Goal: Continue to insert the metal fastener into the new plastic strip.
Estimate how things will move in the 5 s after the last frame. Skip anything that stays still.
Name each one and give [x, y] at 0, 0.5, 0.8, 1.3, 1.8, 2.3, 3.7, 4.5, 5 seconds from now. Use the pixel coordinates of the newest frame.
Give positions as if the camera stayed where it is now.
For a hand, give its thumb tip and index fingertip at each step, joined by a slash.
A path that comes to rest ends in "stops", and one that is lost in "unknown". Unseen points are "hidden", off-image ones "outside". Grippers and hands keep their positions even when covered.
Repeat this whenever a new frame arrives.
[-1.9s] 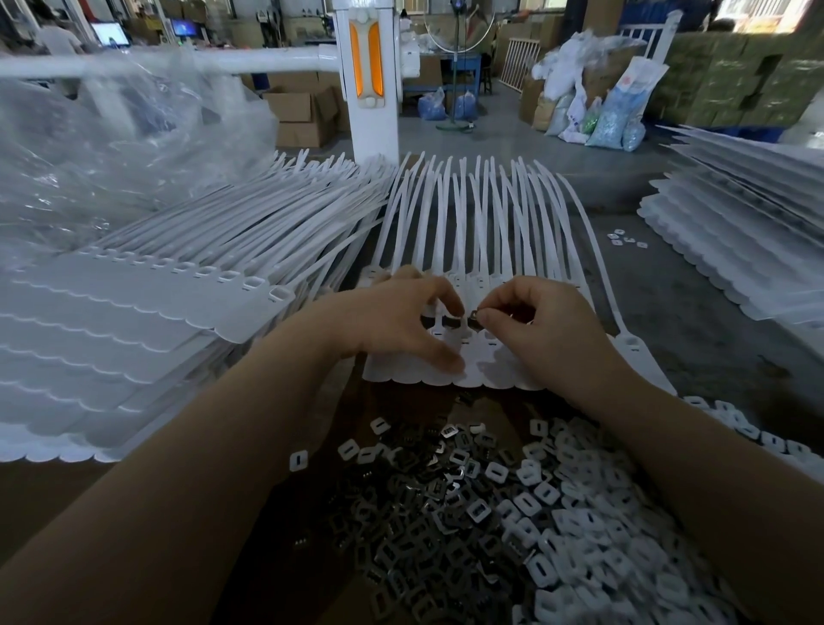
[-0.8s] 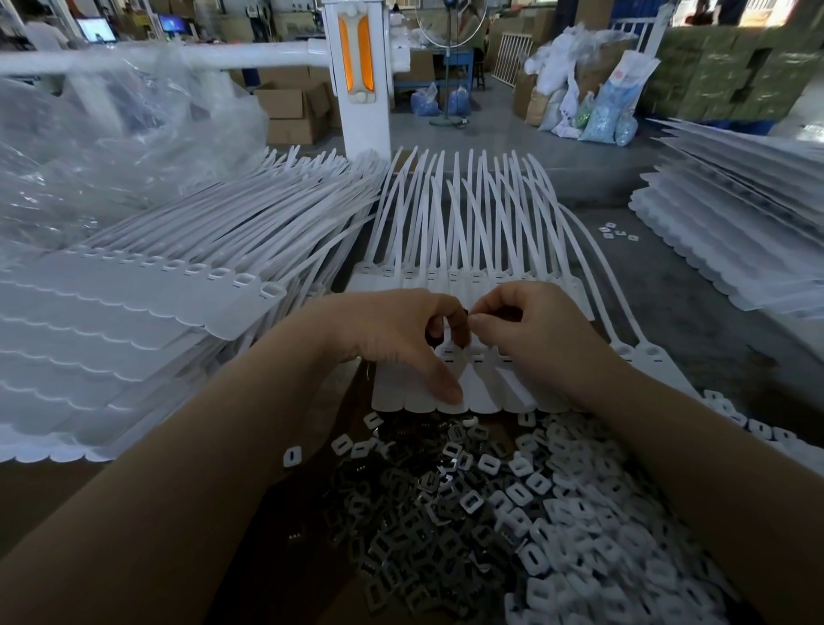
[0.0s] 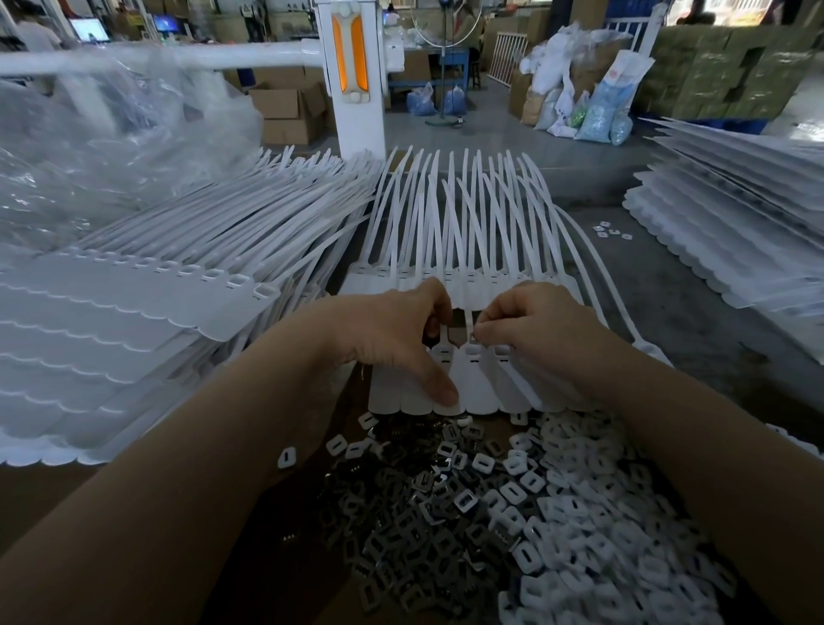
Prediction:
white plastic seal strip sheet: [500, 363] [499, 365] [500, 362] [491, 368] [487, 330] [488, 352] [456, 354] [456, 354] [454, 361]
small metal fastener: [472, 339] [470, 348] [410, 343] stops
small metal fastener: hidden hidden hidden hidden hidden [440, 390] [464, 286] [460, 296] [451, 325]
left hand: [460, 398]/[455, 323] [461, 396]/[454, 324] [459, 395]/[454, 326] [450, 388]/[446, 319] [442, 388]/[450, 321] [444, 393]/[448, 324] [453, 293]/[455, 314] [461, 300]/[453, 305] [438, 391]/[437, 311]
right hand: [463, 329]/[471, 337] [460, 344]/[473, 349] [466, 324]/[471, 330] [448, 348]/[455, 344] [437, 450]/[417, 434] [435, 385]/[437, 383] [470, 285]/[470, 285] [467, 285]/[465, 291] [448, 315]/[454, 324]

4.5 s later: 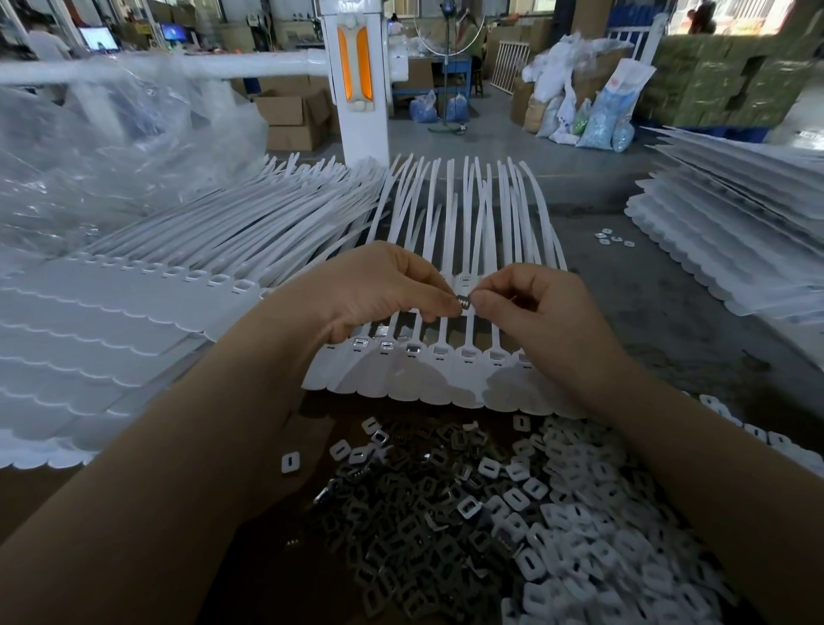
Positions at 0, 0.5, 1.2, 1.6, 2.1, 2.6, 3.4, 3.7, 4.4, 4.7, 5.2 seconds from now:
white plastic seal strip sheet: [460, 361] [458, 367] [455, 373] [454, 371] [454, 371] [457, 369] [459, 372] [458, 372] [459, 375] [432, 370] [421, 365]
small metal fastener: [463, 303] [455, 331] [440, 351] [438, 348] [440, 349] [442, 348] [441, 350] [442, 351] [443, 349] hidden hidden
left hand: [465, 306]/[457, 311] [442, 397]/[440, 317] [447, 394]/[437, 319] [442, 393]/[437, 276] [446, 388]/[436, 283] [454, 382]/[436, 285] [454, 386]/[437, 288] [454, 386]/[437, 288] [453, 364]/[437, 285] [422, 304]/[433, 270] [407, 294]/[401, 267]
right hand: [471, 292]/[469, 298] [452, 321]/[457, 330] [436, 335]/[446, 344] [437, 336]/[450, 340] [443, 335]/[437, 338] [450, 331]/[438, 328] [438, 335]/[443, 339] [441, 335]/[446, 338] [448, 337]/[440, 339] [431, 371]/[424, 368] [412, 445]/[417, 443]

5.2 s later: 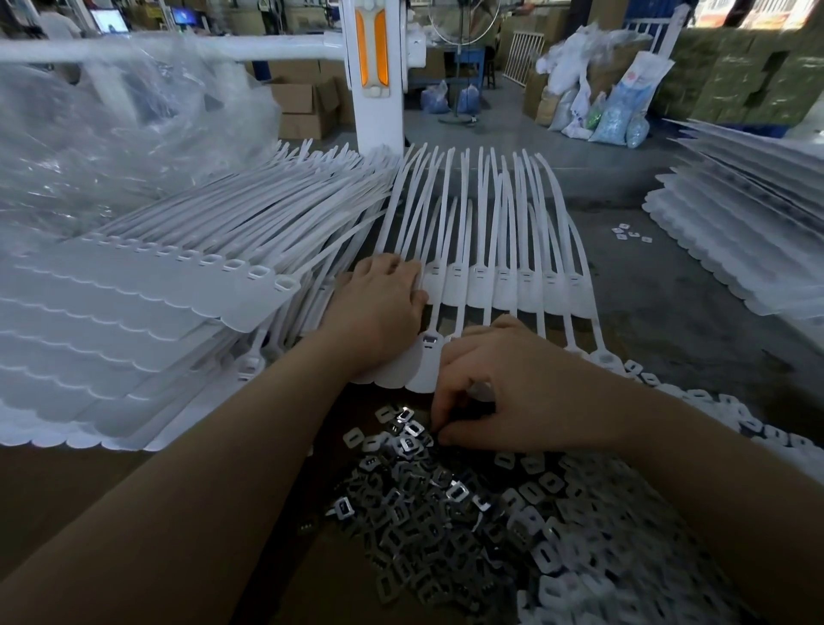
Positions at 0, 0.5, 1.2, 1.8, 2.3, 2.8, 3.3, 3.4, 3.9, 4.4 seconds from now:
white plastic seal strip sheet: [433, 357] [431, 352] [433, 352] [431, 351] [471, 358] stops
small metal fastener: hidden hidden hidden [432, 430] [486, 307] [484, 319] [487, 325] [488, 325] [486, 324] [485, 332]
left hand: [420, 285]/[415, 257] [420, 286]/[414, 258] [420, 286]/[415, 260] [419, 288]/[415, 260] [419, 286]/[414, 260] [421, 288]/[415, 259] [431, 279]/[431, 261] [437, 280]/[435, 265] [475, 300]/[470, 307] [492, 328]/[484, 343]
right hand: [426, 436]/[430, 434] [415, 450]/[408, 442] [428, 449]/[409, 430] [429, 432]/[434, 418] [493, 304]/[483, 294] [488, 318]/[481, 314] [496, 317]/[483, 315] [495, 316]/[482, 316] [494, 322]/[486, 316] [493, 330]/[487, 322]

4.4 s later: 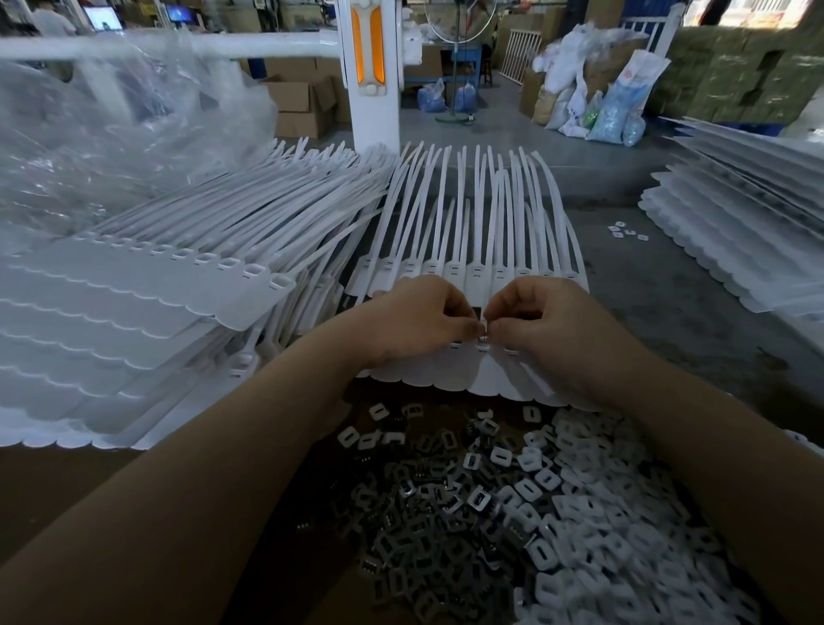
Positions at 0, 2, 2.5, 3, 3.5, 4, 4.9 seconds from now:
small white plastic cap: hidden hidden [572, 472] [490, 356] [457, 366] [444, 400] [434, 367]
left hand: [489, 325]/[482, 340] [568, 454]/[573, 429] [580, 452]/[582, 440] [489, 360]/[485, 358] [464, 360]/[455, 359] [450, 389]/[457, 388] [449, 358]/[442, 361]
right hand: [491, 327]/[485, 319] [508, 310]/[492, 312] [509, 313]/[493, 314] [509, 302]/[486, 299] [466, 347]/[463, 341] [472, 318]/[475, 321] [454, 318]/[452, 322]

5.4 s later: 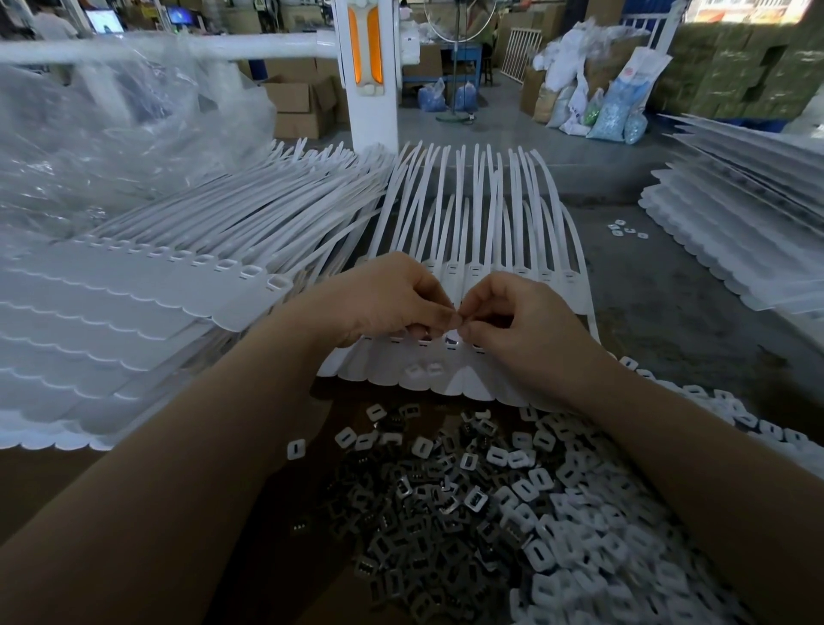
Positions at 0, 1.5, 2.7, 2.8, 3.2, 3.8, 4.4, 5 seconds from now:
small white plastic cap: [435, 369] [435, 369] [431, 370] [431, 369] [430, 369] [426, 376] [463, 298] [463, 300]
left hand: [460, 318]/[452, 325] [460, 331]/[448, 333] [448, 313]/[438, 320] [441, 304]/[434, 311] [434, 299]/[432, 303] [431, 300]/[432, 306] [443, 305]/[452, 304] [458, 292]/[458, 301]
right hand: [457, 325]/[458, 314] [467, 309]/[463, 302] [432, 372]/[425, 363] [434, 366]/[428, 361] [434, 366]/[426, 363] [423, 385]/[417, 369] [469, 290]/[467, 302] [476, 284]/[466, 297]

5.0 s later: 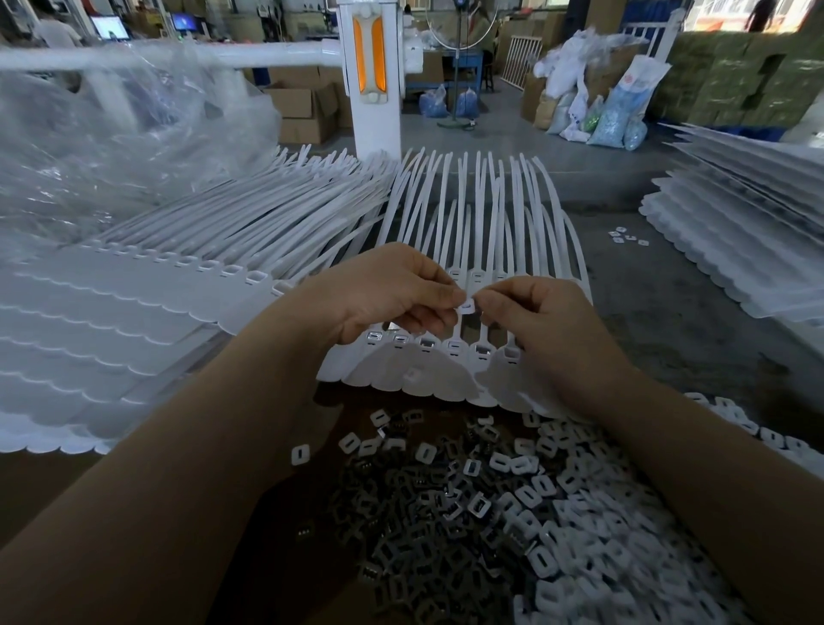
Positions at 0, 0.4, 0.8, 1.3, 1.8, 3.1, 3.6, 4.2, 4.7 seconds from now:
small white plastic cap: [466, 305] [473, 304] [468, 304] [454, 321] [452, 322] hidden [635, 261] stops
small white plastic cap: [380, 417] [380, 417] [380, 417] [380, 417] [380, 417] [380, 417] [380, 417] [382, 426] [459, 307]
left hand: [461, 298]/[461, 307] [431, 314]/[426, 325] [437, 318]/[430, 326] [455, 314]/[446, 323] [456, 315]/[443, 326] [451, 324]/[448, 333] [446, 314]/[448, 328] [448, 315]/[450, 331] [459, 301]/[459, 313]
right hand: [479, 290]/[469, 303] [486, 288]/[469, 296] [474, 297]/[463, 303] [453, 323]/[455, 324] [449, 328]/[456, 322] [593, 257]/[600, 242] [392, 418]/[374, 408] [391, 417]/[377, 419] [467, 304]/[470, 301]

